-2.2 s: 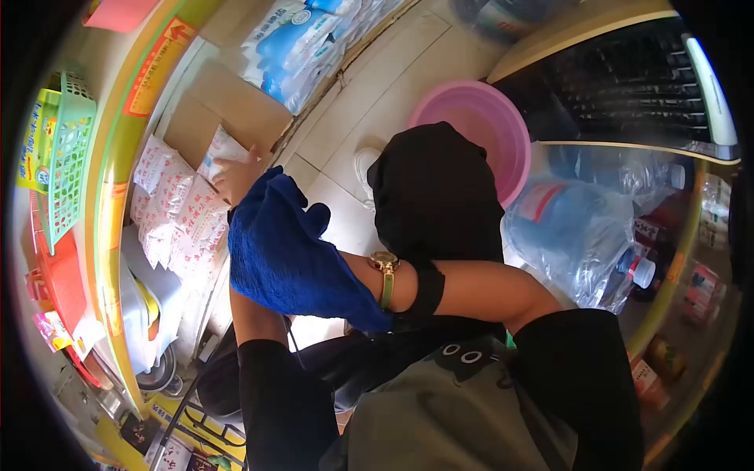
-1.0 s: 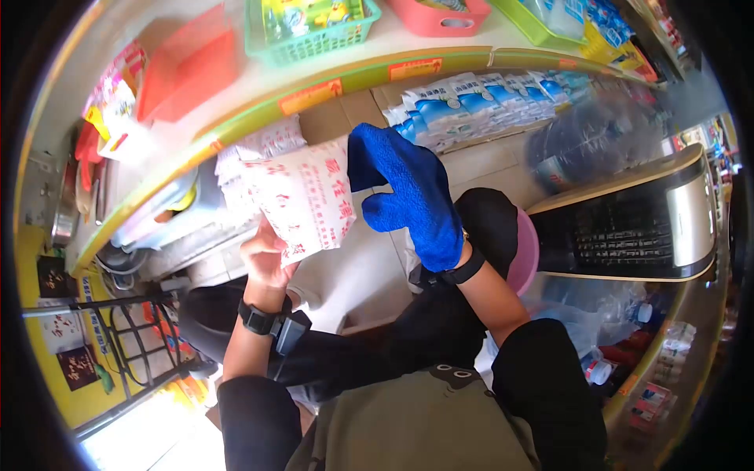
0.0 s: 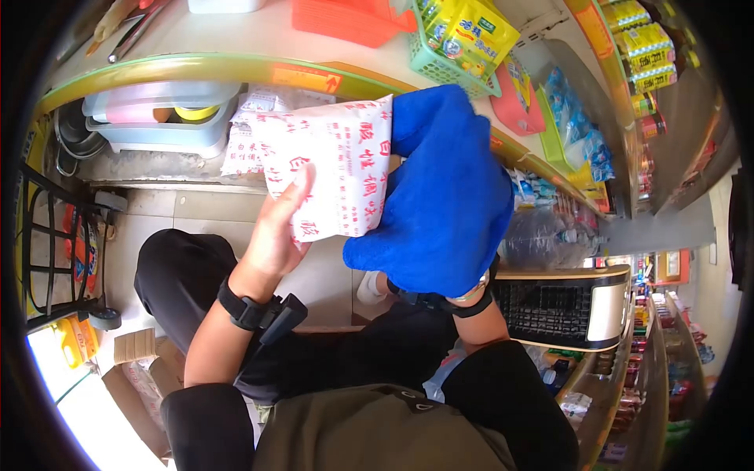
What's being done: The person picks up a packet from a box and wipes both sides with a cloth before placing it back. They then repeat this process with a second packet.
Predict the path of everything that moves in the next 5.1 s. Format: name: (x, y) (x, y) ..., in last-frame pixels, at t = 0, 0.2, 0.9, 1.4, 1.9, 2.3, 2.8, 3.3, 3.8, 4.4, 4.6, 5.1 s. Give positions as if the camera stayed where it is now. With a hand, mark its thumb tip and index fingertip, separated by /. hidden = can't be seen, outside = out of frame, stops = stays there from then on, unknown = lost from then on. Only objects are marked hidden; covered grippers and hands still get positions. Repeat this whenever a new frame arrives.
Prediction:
blue cloth: (442, 194) (376, 193) (412, 178) (417, 197) (434, 187) (411, 198) (426, 192) (416, 201) (431, 183) (366, 199) (381, 192) (394, 200)
white packet with red print: (330, 167) (311, 173) (349, 189) (368, 200) (370, 193) (367, 198) (365, 193) (371, 198) (343, 168) (320, 175) (333, 181) (341, 164)
left hand: (300, 168)/(329, 149) (321, 186)/(341, 170) (340, 185)/(350, 177) (372, 198)/(371, 198) (358, 175)/(364, 172) (375, 190)/(372, 195) (360, 176)/(363, 173) (377, 193)/(370, 194) (327, 153)/(334, 145) (326, 163)/(344, 163) (340, 167)/(349, 164) (327, 153)/(335, 145)
right hand: (389, 220)/(407, 122) (344, 224)/(359, 146) (375, 170)/(379, 143) (385, 196)/(388, 164) (400, 179)/(409, 165) (381, 191)/(384, 169) (392, 194)/(400, 173) (376, 230)/(374, 167) (395, 190)/(410, 166) (336, 209)/(338, 174) (347, 199)/(350, 174) (345, 215)/(370, 146)

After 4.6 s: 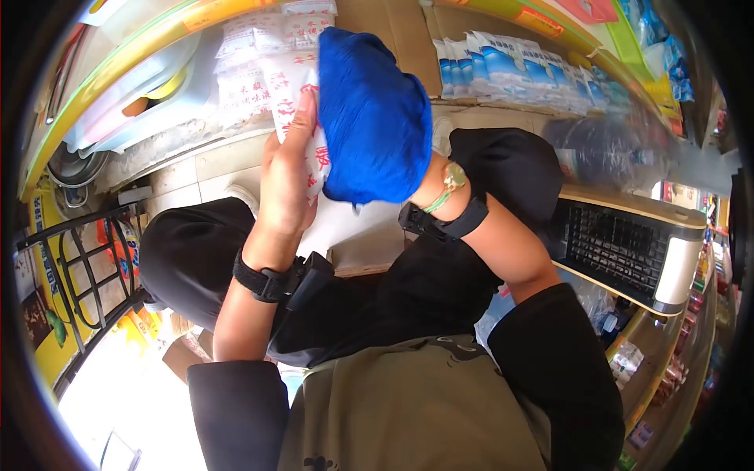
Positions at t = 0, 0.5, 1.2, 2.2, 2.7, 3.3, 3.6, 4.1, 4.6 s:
blue cloth: (373, 118) (397, 126) (436, 97) (381, 126) (387, 136) (411, 124) (386, 144) (371, 193) (380, 216)
white packet with red print: (300, 118) (297, 95) (347, 77) (315, 162) (326, 189) (336, 191) (298, 156) (313, 116) (351, 132)
left hand: (298, 98)/(326, 86) (258, 92)/(289, 68) (291, 94)/(323, 80) (287, 140)/(309, 96) (303, 140)/(340, 114) (313, 142)/(365, 137) (254, 153)/(292, 106) (356, 170)/(322, 90) (384, 179)/(307, 75)
right hand: (321, 140)/(317, 103) (322, 165)/(341, 54) (380, 100)/(387, 39) (340, 207)/(325, 141) (339, 158)/(317, 110) (347, 136)/(343, 109) (318, 163)/(316, 105) (304, 195)/(284, 137) (311, 164)/(307, 102)

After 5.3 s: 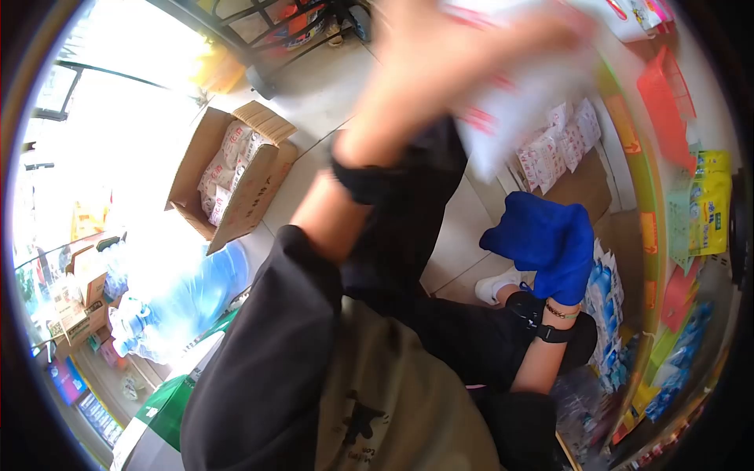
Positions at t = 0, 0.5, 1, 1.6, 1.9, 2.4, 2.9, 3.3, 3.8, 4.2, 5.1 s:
blue cloth: (548, 241) (557, 250) (561, 249) (610, 259) (640, 291) (632, 293) (628, 297) (627, 290) (608, 269) (573, 245) (589, 238)
white packet with red print: (512, 77) (228, 132) (241, 143) hidden hidden hidden hidden hidden hidden hidden hidden
white packet with red print: hidden hidden hidden hidden hidden (647, 259) (645, 261) (672, 339) (674, 305) (629, 228) (604, 205)
left hand: (574, 47)/(533, 10) (248, 120)/(219, 102) (240, 144)/(228, 118) (640, 54)/(637, 47) (589, 208)/(586, 197) (539, 179)/(562, 174) (559, 163)/(568, 167) (594, 177)/(598, 173) (603, 192)/(606, 200) (577, 193)/(575, 200) (595, 195)/(588, 183)
right hand: (572, 229)/(560, 207) (579, 232)/(565, 221) (576, 235)/(564, 232) (599, 252)/(607, 240) (648, 267)/(647, 266) (649, 269)/(653, 270) (643, 273)/(649, 274) (638, 266)/(645, 263) (602, 249)/(620, 234) (558, 228)/(575, 210) (578, 217)/(591, 201)

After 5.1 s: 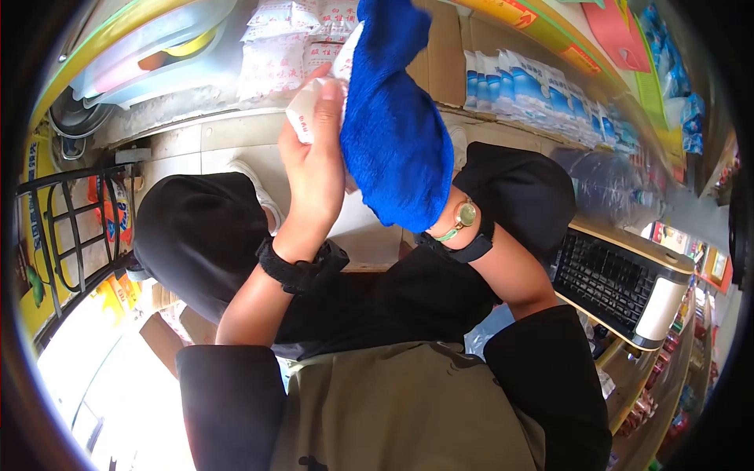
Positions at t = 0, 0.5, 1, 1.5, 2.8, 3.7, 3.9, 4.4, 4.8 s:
blue cloth: (395, 130) (434, 116) (431, 119) (444, 124) (461, 126) (447, 129) (455, 130) (447, 140) (478, 126)
white packet with red print: (330, 100) (367, 136) (362, 130) (379, 136) (373, 132) (357, 122) (356, 117) (380, 114) (404, 107)
left hand: (334, 85)/(333, 70) (386, 113)/(382, 99) (380, 122)/(355, 83) (403, 131)/(384, 100) (319, 97)/(357, 81) (290, 77)/(339, 57) (271, 76)/(325, 56) (278, 77)/(324, 59) (308, 65)/(341, 56)
right hand: (348, 131)/(343, 92) (377, 115)/(386, 81) (380, 134)/(372, 99) (395, 116)/(398, 84) (391, 164)/(396, 64) (395, 128)/(389, 85) (402, 134)/(396, 74) (399, 129)/(396, 92) (431, 105)/(435, 64)

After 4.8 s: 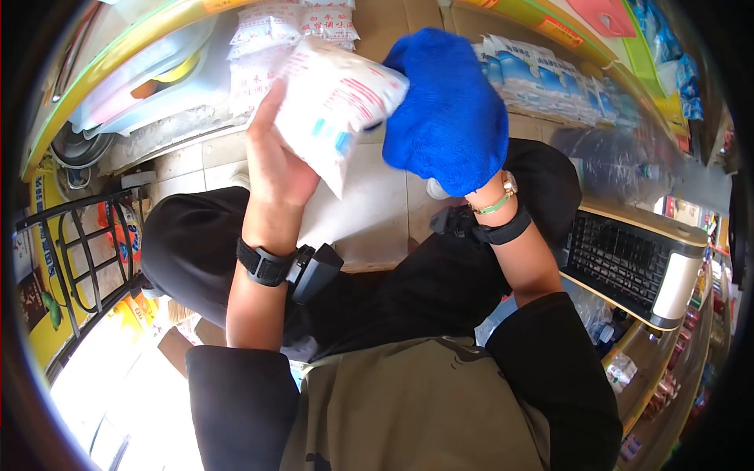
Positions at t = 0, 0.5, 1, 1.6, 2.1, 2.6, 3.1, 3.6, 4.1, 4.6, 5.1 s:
blue cloth: (448, 112) (366, 130) (407, 106) (431, 87) (368, 115) (438, 173) (419, 192) (450, 185) (447, 142) (439, 127) (443, 126)
white packet with red print: (332, 106) (304, 122) (329, 100) (314, 99) (289, 104) (387, 100) (388, 118) (378, 123) (344, 124) (354, 129) (356, 103)
left hand: (274, 79)/(310, 64) (284, 93)/(333, 76) (305, 85)/(349, 72) (272, 86)/(300, 65) (285, 99)/(304, 83) (298, 124)/(328, 101) (371, 138)/(333, 85) (326, 132)/(327, 114) (335, 114)/(319, 104) (284, 97)/(314, 102) (290, 104)/(319, 77)
right hand: (398, 98)/(395, 57) (329, 168)/(323, 129) (368, 131)/(368, 87) (375, 101)/(378, 38) (336, 149)/(322, 106) (366, 135)/(361, 64) (369, 146)/(361, 87) (396, 154)/(374, 100) (396, 145)/(379, 105) (383, 123)/(382, 87) (398, 114)/(408, 65)

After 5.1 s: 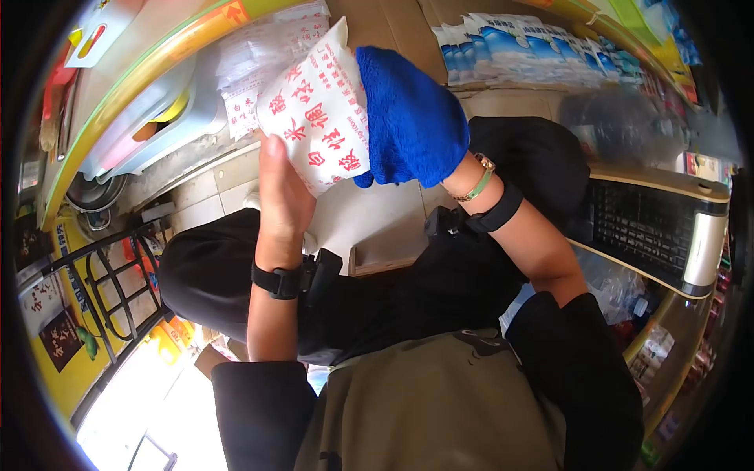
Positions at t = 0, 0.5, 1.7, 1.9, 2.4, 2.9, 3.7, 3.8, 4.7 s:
blue cloth: (410, 118) (405, 128) (422, 115) (394, 129) (406, 112) (442, 74) (425, 68) (437, 58) (351, 123)
white packet with red print: (320, 114) (314, 113) (331, 143) (321, 147) (323, 133) (326, 124) (326, 127) (322, 129) (282, 131)
left hand: (257, 130)/(288, 96) (336, 125)/(301, 97) (365, 160)/(314, 110) (364, 161)/(318, 114) (369, 154)/(321, 108) (359, 143)/(304, 98) (328, 130)/(298, 104) (319, 131)/(293, 107) (251, 119)/(281, 95)
right hand: (364, 115)/(360, 66) (364, 145)/(353, 72) (372, 172)/(339, 96) (358, 148)/(336, 126) (360, 107)/(355, 82) (388, 63)/(391, 43) (375, 65)/(355, 34) (377, 60)/(357, 32) (327, 132)/(293, 115)

